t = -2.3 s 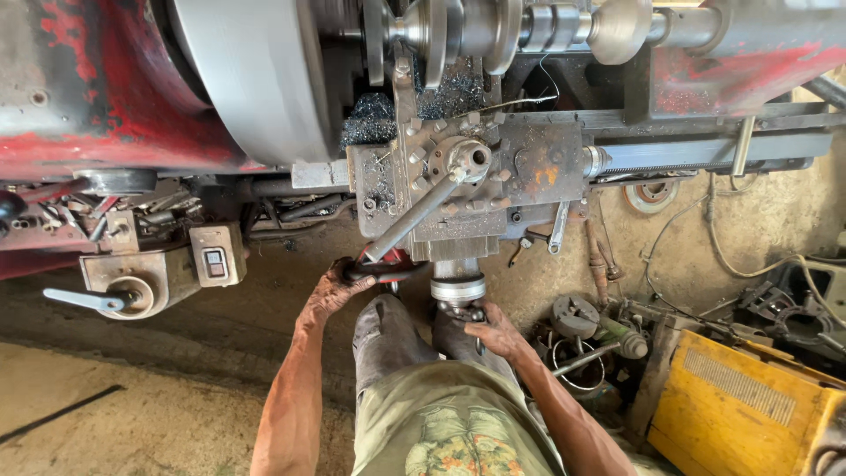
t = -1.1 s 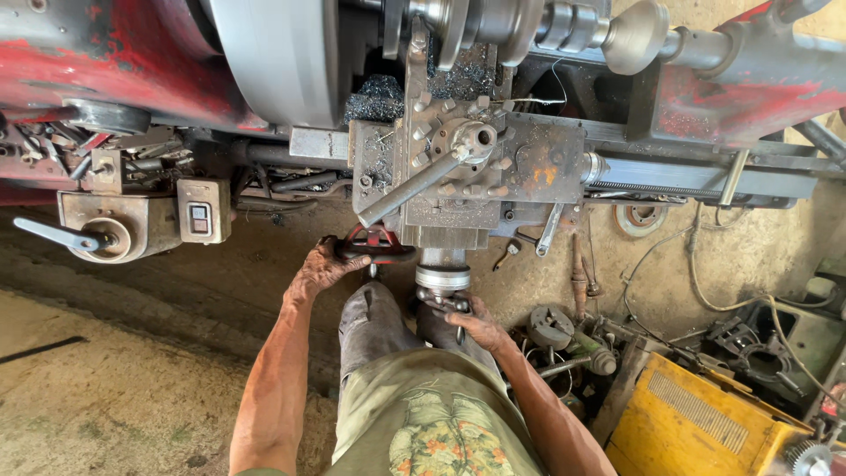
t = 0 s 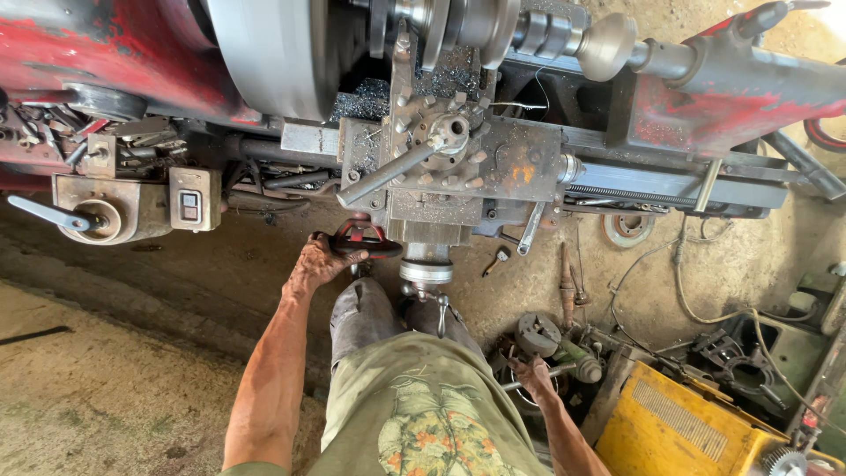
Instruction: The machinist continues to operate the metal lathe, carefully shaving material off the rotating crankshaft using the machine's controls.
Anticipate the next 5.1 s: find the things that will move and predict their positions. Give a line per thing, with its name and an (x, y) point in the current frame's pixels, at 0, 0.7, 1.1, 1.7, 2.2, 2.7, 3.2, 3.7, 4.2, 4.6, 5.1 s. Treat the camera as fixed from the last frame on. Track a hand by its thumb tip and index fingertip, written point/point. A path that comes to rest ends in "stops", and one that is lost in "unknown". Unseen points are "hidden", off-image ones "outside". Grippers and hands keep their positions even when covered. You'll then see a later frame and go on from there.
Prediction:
left hand: (368, 263)/(341, 249) (379, 261)/(334, 247) (380, 259)/(330, 246) (369, 250)/(323, 242) (368, 253)/(327, 245) (354, 250)/(332, 246) (337, 242)/(317, 238) (386, 268)/(332, 245) (386, 259)/(337, 245) (388, 260)/(339, 245) (361, 253)/(344, 245)
right hand: (526, 360)/(529, 362) (505, 350)/(505, 341) (518, 353)/(519, 335) (529, 341)/(519, 339) (526, 339)/(515, 337) (509, 347)/(517, 337) (523, 344)/(515, 340) (520, 346)/(515, 336) (519, 352)/(514, 336) (521, 350)/(515, 333) (506, 354)/(508, 355)

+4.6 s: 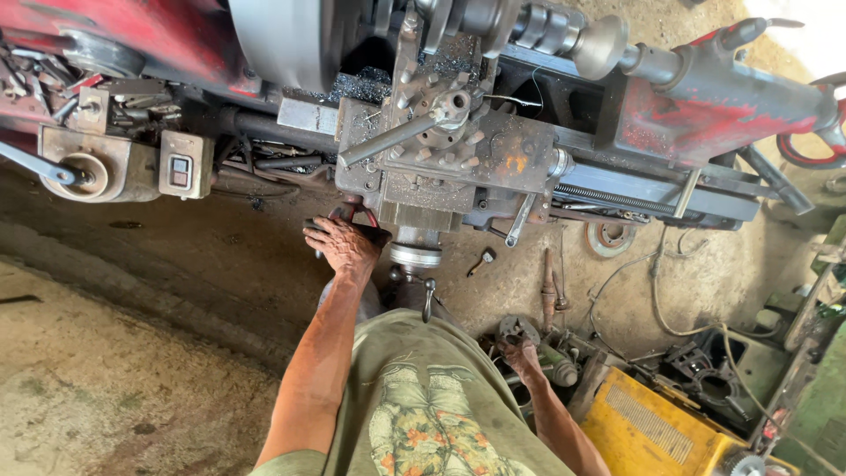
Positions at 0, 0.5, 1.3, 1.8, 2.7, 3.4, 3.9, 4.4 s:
left hand: (380, 243)/(332, 224) (355, 231)/(338, 222) (344, 238)/(330, 226) (340, 236)/(329, 231) (350, 233)/(325, 227) (356, 237)/(327, 231) stops
right hand: (504, 342)/(500, 326) (490, 346)/(491, 348) (481, 360)/(484, 361) (467, 380)/(471, 379) (471, 371)/(478, 372) (475, 365)/(482, 366) (479, 359)/(485, 358) (481, 351)/(485, 351)

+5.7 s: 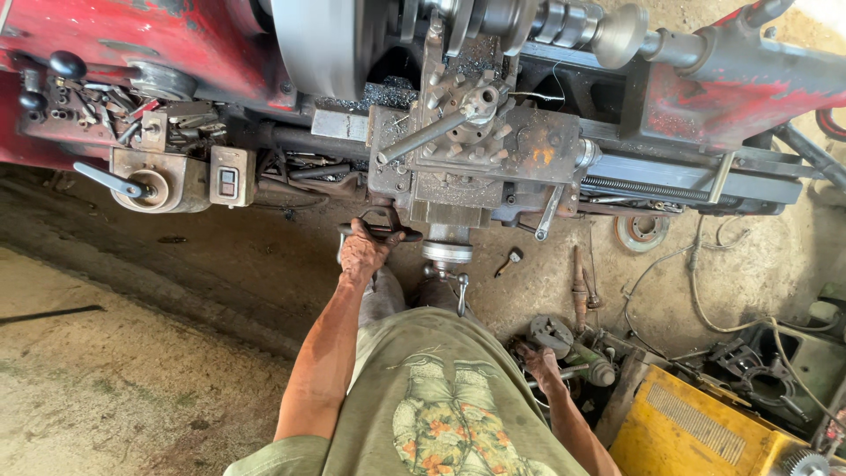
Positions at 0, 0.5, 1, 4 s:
steel helical gear: (809, 467) hidden hidden outside
left hand: (406, 239)/(359, 229) (394, 231)/(351, 224) (161, 196)/(126, 199) (646, 276)/(646, 260)
right hand: (538, 354)/(512, 341) (515, 356)/(528, 353) (505, 329)/(517, 336) (830, 466)/outside

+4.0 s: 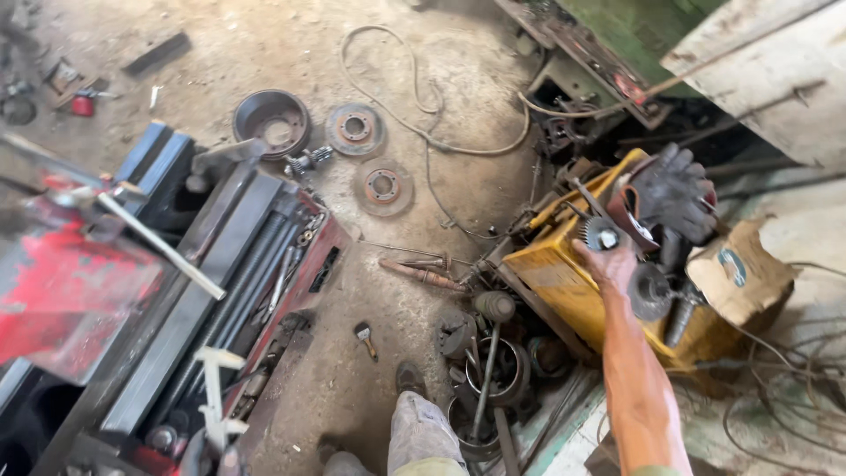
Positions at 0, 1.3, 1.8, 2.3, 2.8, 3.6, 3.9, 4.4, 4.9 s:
vernier caliper: (214, 397) (236, 467) (229, 458) (221, 461) (225, 454) (224, 470) (224, 467) (225, 452) (241, 450)
steel helical gear: (600, 237) outside outside outside outside outside outside outside outside
left hand: (232, 453)/(228, 431) outside outside outside outside outside outside outside outside
right hand: (577, 248)/(614, 239) outside/(293, 422) outside/(271, 460) outside/(269, 454) outside/(274, 452) outside/(290, 439) outside/(291, 439) outside/(283, 450) outside/(297, 446)

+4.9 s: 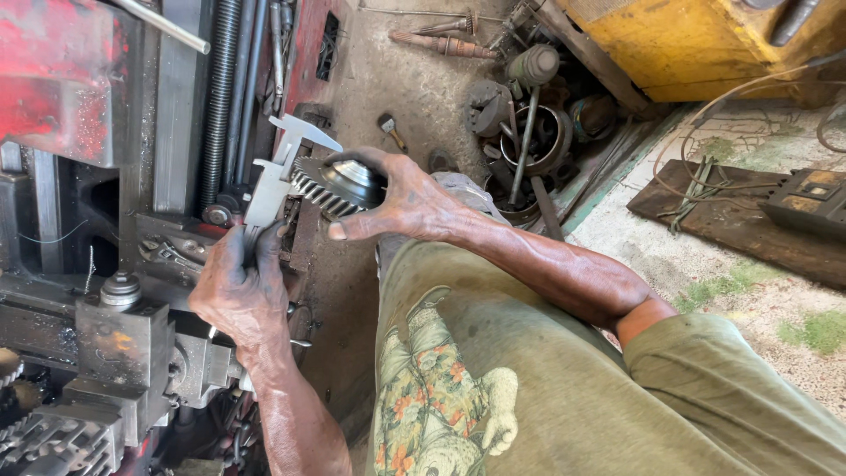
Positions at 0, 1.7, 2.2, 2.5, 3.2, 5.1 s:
vernier caliper: (272, 182) (226, 203) (204, 168) (175, 226) (31, 442) outside
steel helical gear: (340, 185) outside outside outside stops
left hand: (280, 226)/(258, 245) (267, 258)/(257, 257) (260, 241)/(237, 227) (254, 276)/(231, 271) outside outside
right hand: (331, 244)/(332, 171) outside outside (370, 91)/(369, 76) (70, 411)/(109, 403) outside

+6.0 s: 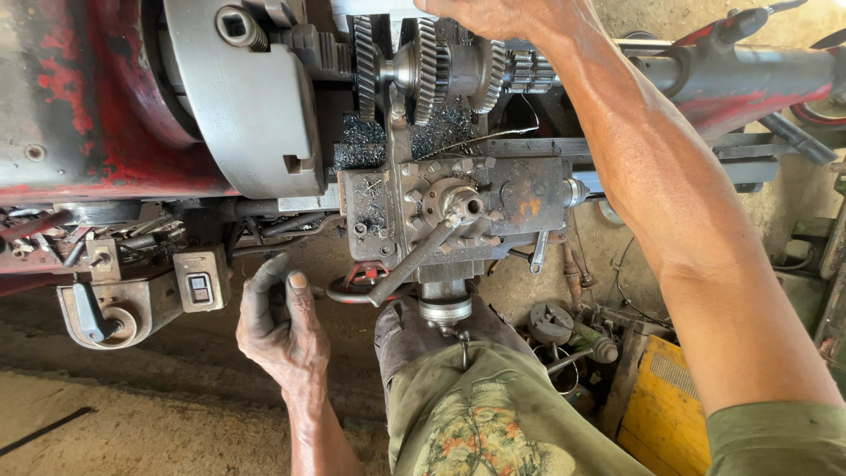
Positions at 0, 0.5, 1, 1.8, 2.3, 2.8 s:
large steel lathe chuck: (249, 99) (246, 75) (239, 42) (230, 44) (228, 50) (228, 68)
left hand: (297, 284)/(287, 270) (320, 104)/(168, 90) (319, 116)/(188, 109) (309, 114)/(175, 111) (318, 103)/(175, 90) (304, 109)/(154, 99)

